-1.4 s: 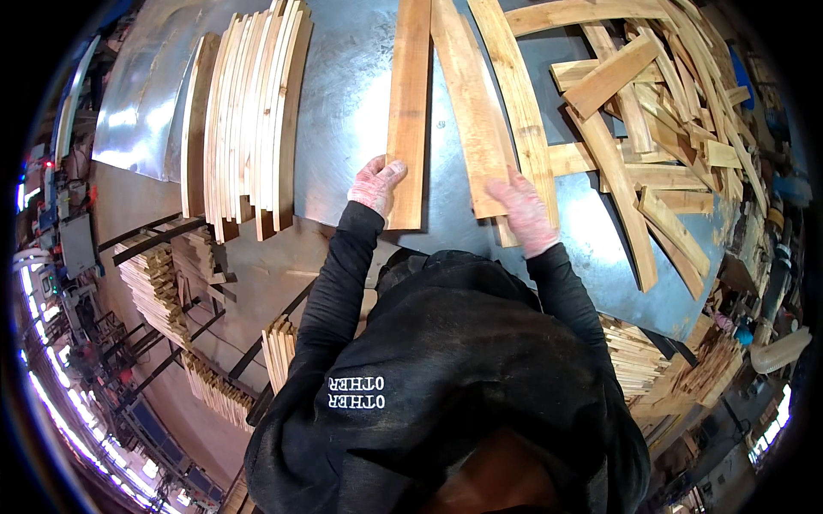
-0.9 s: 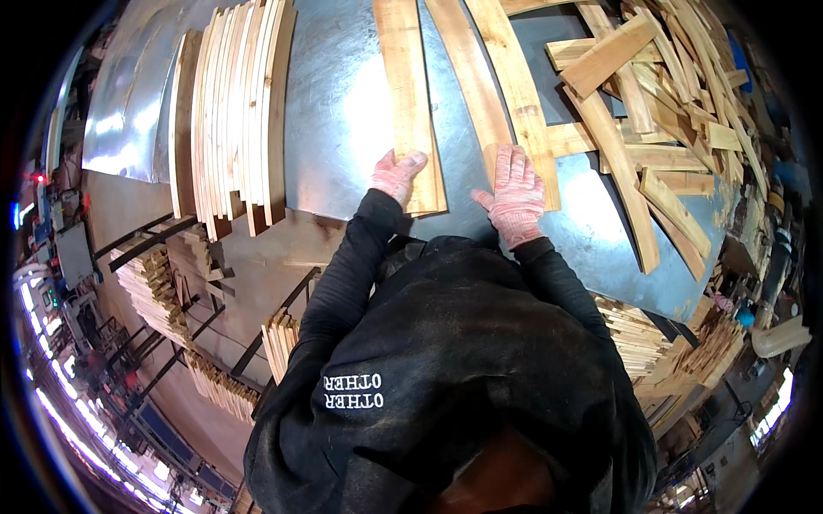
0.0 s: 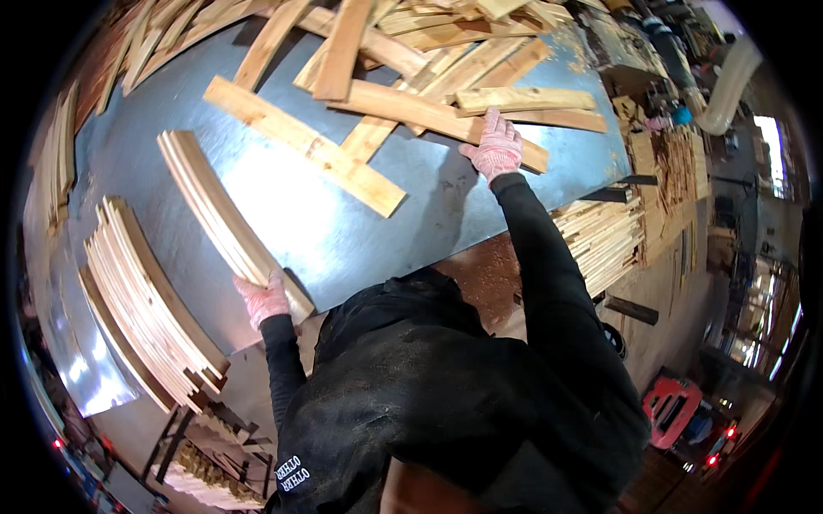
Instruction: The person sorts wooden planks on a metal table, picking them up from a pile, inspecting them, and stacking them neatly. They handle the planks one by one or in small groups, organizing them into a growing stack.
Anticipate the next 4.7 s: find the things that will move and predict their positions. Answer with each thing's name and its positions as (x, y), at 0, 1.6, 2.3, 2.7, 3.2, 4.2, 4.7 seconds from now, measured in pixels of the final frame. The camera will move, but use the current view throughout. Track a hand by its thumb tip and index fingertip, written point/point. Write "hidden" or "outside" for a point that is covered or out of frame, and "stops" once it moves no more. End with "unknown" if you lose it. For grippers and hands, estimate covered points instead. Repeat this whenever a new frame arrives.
small bunch of wooden planks: (226, 221) (205, 232) (180, 201) (169, 192) (179, 205) (105, 210) (66, 144)
short pale plank: (525, 99) (211, 78) (178, 197) (166, 184) (180, 193) (139, 177) (183, 158)
long brown plank: (431, 116) (315, 112) stops
left hand: (275, 274)/(231, 279) (244, 279)/(212, 280) (213, 268)/(228, 264) (224, 267)/(195, 272) (208, 261)/(208, 257) (123, 235)/(118, 234) (79, 159)/(74, 174)
right hand: (457, 143)/(483, 109) (260, 132)/(274, 109) (182, 222)/(204, 206) (188, 218)/(209, 195) (185, 227)/(193, 201) (128, 231)/(131, 174) (218, 217)/(209, 171)

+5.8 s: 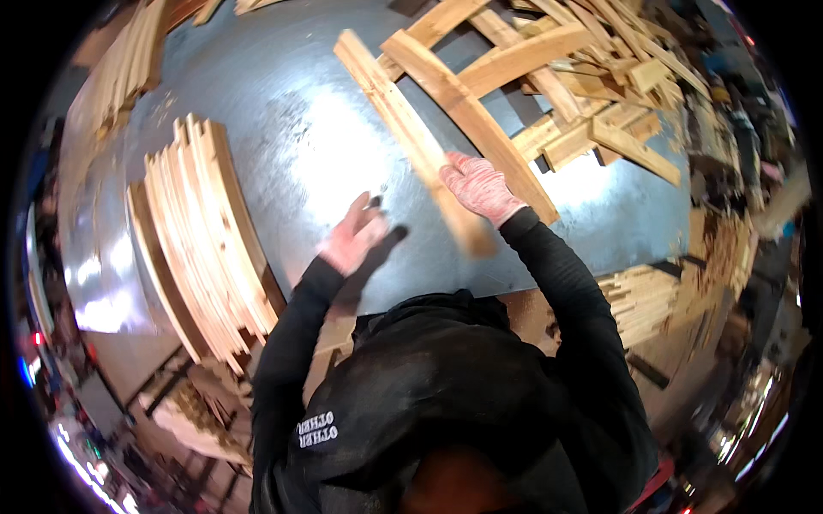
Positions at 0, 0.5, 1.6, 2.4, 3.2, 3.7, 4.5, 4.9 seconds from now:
yellow knotty plank: (411, 135) (379, 176) (308, 172) (160, 264) (160, 246) (146, 368) hidden hidden
long brown plank: (469, 116) (400, 173) (331, 181) hidden hidden hidden hidden hidden
plank with dark face: (157, 272) (157, 272) (157, 272) (157, 272) (142, 264) (143, 383) hidden hidden
left hand: (381, 226)/(376, 203) (406, 207)/(400, 210) (354, 251)/(320, 241) (208, 321)/(174, 318) (173, 305)/(161, 298) (179, 391)/(179, 393) (192, 426)/(192, 427) (156, 350)/(146, 333)
right hand: (444, 184)/(448, 152) (416, 206)/(423, 183) (348, 241)/(357, 218) (197, 270)/(198, 221) (146, 248)/(146, 245) (204, 168)/(216, 132) (169, 250)/(168, 219) (288, 257)/(334, 241)

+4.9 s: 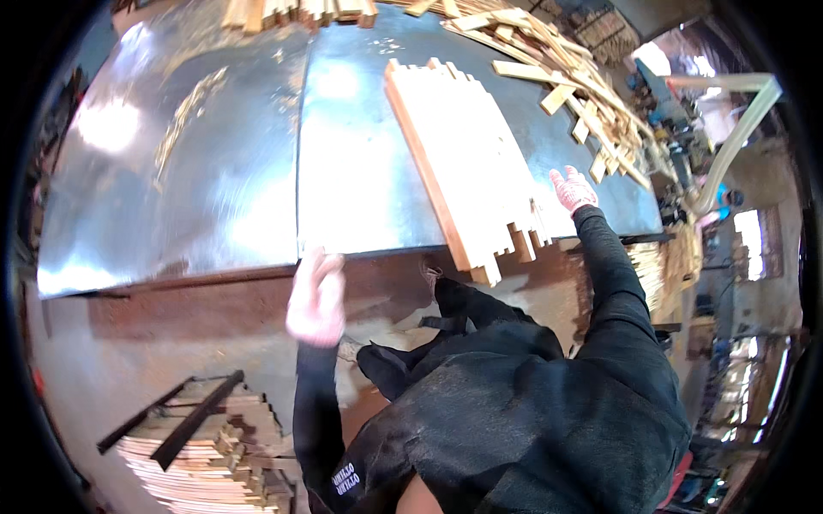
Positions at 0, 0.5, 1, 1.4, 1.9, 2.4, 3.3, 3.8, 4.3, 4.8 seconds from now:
large stack of pale planks: (465, 161) (434, 170) outside (401, 153) (268, 187) (180, 211) (148, 245) stops
wide pale knotty plank: hidden hidden hidden hidden hidden hidden (499, 107) (477, 139) hidden hidden
reddish tan plank: hidden hidden hidden hidden hidden hidden (520, 75) (486, 115) (487, 122) (477, 114)
left hand: (330, 277)/(312, 248) (401, 132)/(381, 127) outside (379, 161)/(345, 159) (207, 176)/(185, 192) (153, 212)/(135, 204) (507, 116)/(498, 113) (446, 122)/(450, 121) (446, 154)/(419, 143) (455, 142)/(437, 147)
right hand: (553, 170)/(569, 169) (475, 129)/(461, 123) (533, 15)/outside (461, 140)/(455, 129) (312, 168)/(315, 141) (386, 154)/(371, 134) (546, 70)/(542, 60) (536, 128)/(532, 106) (528, 120)/(520, 114) (489, 131)/(483, 108)

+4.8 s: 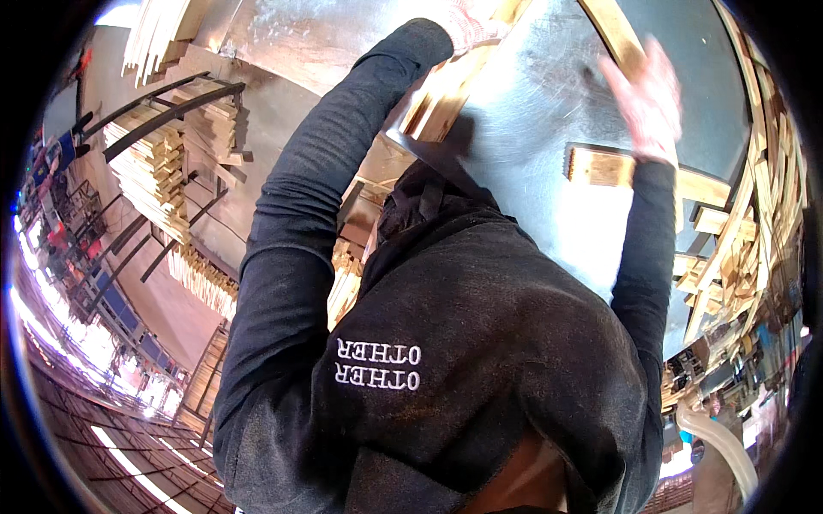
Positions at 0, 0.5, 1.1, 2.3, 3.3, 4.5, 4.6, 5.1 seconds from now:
small bundle of long planks: (457, 77) (460, 70) outside (605, 35) (629, 62) (582, 47) (588, 52) (604, 90)
long yellow knotty plank: hidden hidden (788, 198) (785, 210) (790, 171) (678, 126) (651, 117) (727, 210)
left hand: (516, 19)/(505, 11) (497, 48)/(492, 15) (459, 105)/(448, 34) (546, 142)/(524, 89) (643, 192)/(636, 181) (544, 136)/(510, 94) (551, 132)/(517, 87) (640, 192)/(645, 188)
right hand: (602, 65)/(636, 44) (501, 33)/(513, 20) (508, 84)/(530, 53) (758, 155)/(763, 148) (743, 75)/(724, 54) (583, 178)/(572, 170) (556, 178)/(545, 170) (626, 222)/(602, 212)

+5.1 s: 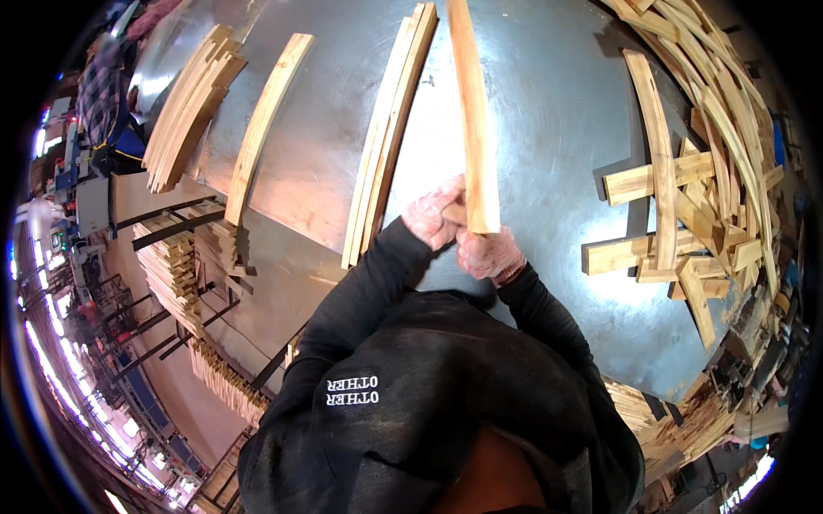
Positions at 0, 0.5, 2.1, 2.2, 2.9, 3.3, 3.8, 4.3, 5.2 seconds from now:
long yellow knotty plank: (475, 116) (483, 92) hidden hidden hidden hidden hidden hidden hidden
knotty wooden plank: hidden hidden (603, 255) (605, 259) (433, 125) (441, 132) (426, 123) (290, 108) (272, 145)
long reddish plank: hidden hidden (602, 261) (602, 257) (554, 189) (530, 147) hidden hidden hidden
left hand: (454, 183)/(481, 180) (484, 207)/(488, 215) (576, 266)/(572, 259) (565, 269)/(563, 262) (419, 202)/(398, 186) (424, 211)/(402, 183) (394, 226)/(377, 206) (262, 179)/(243, 166) (489, 125)/(505, 121)
right hand: (472, 221)/(447, 225) (491, 183)/(480, 168) (663, 263)/(684, 237) (664, 250)/(690, 223) (592, 259)/(558, 250) (546, 224)/(552, 203) outside (596, 109)/(599, 83) (617, 126)/(610, 126)

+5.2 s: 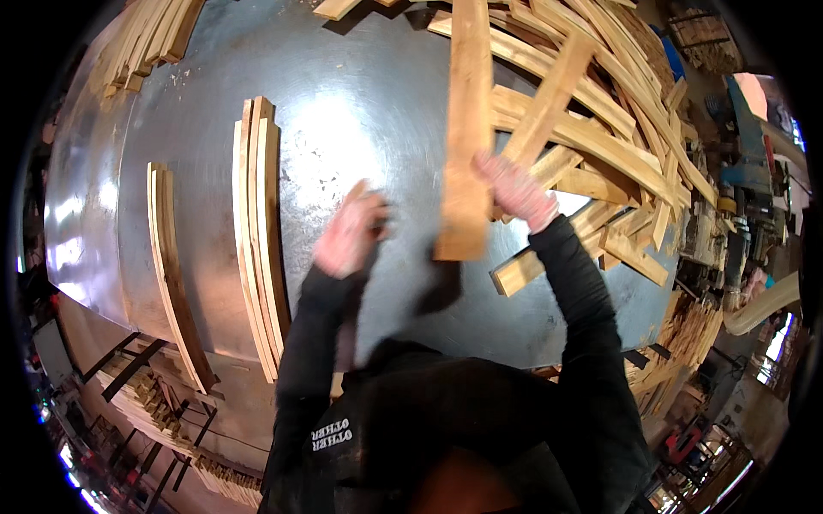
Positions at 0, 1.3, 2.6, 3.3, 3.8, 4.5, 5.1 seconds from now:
wide pale knotty plank: (165, 276) (165, 276) (165, 276) (165, 276) (165, 276) (165, 276) (169, 255)
knotty wooden plank: (177, 280) (177, 280) (177, 280) (177, 280) (177, 280) (184, 259) (190, 242)
pair of tan planks: (468, 128) (385, 198) (368, 240) (367, 238) (213, 134) (175, 47) hidden
light tan plank: hidden (500, 151) (440, 222) (398, 277) (393, 208) (401, 172) (201, 274)
left hand: (348, 210)/(366, 189) (375, 269)/(358, 262) (356, 305)/(385, 275) (399, 324)/(419, 292) (248, 213)/(240, 198) (179, 70)/(148, 75) (202, 333)/(182, 324)
right hand: (482, 148)/(476, 145) (497, 145)/(494, 136) (408, 171)/(419, 163) (388, 212)/(379, 189) (393, 149)/(414, 114) (393, 220)/(424, 172) (250, 208)/(189, 198)

